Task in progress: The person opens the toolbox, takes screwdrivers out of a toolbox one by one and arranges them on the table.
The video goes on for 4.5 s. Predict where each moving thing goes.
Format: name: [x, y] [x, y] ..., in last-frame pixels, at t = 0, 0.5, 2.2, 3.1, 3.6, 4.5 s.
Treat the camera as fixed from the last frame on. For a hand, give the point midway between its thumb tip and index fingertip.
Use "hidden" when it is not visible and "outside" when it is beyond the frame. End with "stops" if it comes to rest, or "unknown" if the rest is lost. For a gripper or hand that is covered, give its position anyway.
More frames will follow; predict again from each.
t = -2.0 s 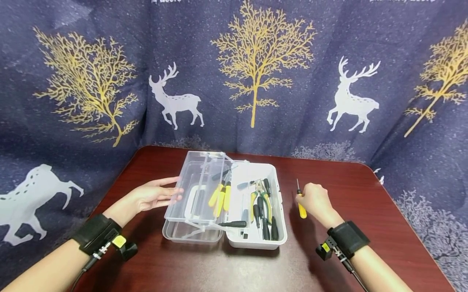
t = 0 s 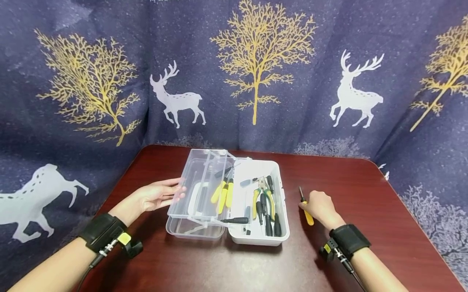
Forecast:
yellow-handled screwdriver: [230, 187] [230, 187] [230, 188] [234, 187] [236, 186] [242, 181]
right hand: [305, 209] [307, 202] [233, 192] [233, 192] [232, 193] [243, 189]

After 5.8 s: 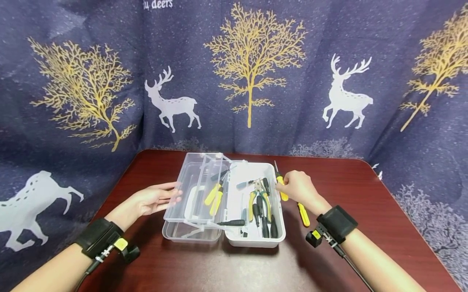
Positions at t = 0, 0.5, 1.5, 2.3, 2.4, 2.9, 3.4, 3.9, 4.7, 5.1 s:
yellow-handled screwdriver: [281, 182] [296, 186] [312, 200] [312, 207] stops
right hand: [284, 187] [299, 192] [314, 205] [313, 213] [313, 214] [312, 214] [313, 197] [250, 204] [230, 222] [230, 223]

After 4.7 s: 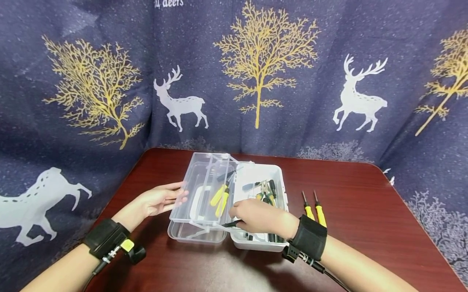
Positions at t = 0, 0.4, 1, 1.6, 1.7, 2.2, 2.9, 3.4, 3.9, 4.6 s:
black-handled screwdriver: [231, 224] [231, 222] [232, 221] [233, 218] [233, 217] [241, 210] [264, 196] [282, 190] [304, 189] [324, 198]
right hand: [236, 224] [236, 226] [236, 225] [238, 221] [238, 220] [246, 209] [266, 198] [283, 195] [304, 197] [325, 206]

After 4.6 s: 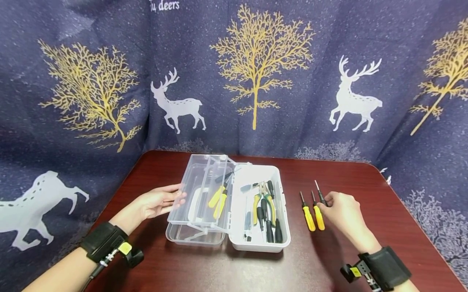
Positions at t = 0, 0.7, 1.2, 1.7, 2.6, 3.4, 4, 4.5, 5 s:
black-handled screwdriver: [322, 198] [333, 206] [333, 211] [331, 213] stops
right hand: [322, 206] [334, 215] [334, 220] [332, 223] [330, 224] [331, 221] [328, 217] [320, 211] [308, 204]

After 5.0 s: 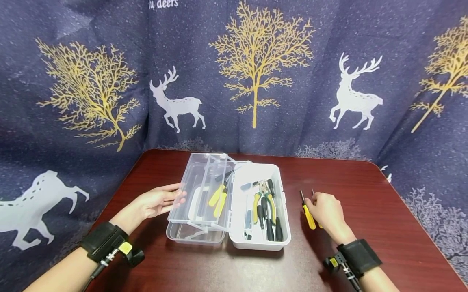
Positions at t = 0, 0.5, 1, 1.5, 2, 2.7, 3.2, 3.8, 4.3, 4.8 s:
right hand: [309, 202] [297, 195] [282, 189] [269, 187] [257, 187] [234, 193] [227, 194] stops

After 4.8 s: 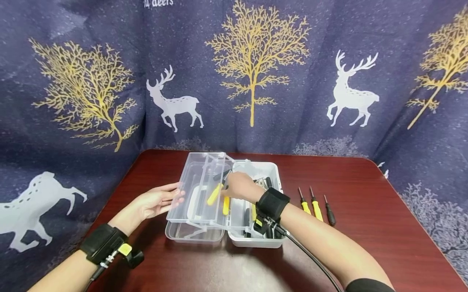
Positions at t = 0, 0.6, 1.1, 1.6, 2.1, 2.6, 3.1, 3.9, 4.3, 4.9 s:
yellow-handled screwdriver: [227, 195] [234, 195] [234, 197] [235, 192] [241, 187] [252, 184] [264, 184] [291, 185] [302, 185] [315, 186]
right hand: [225, 194] [234, 193] [234, 197] [234, 193] [243, 190] [254, 189] [266, 188] [294, 189] [305, 190] [319, 192]

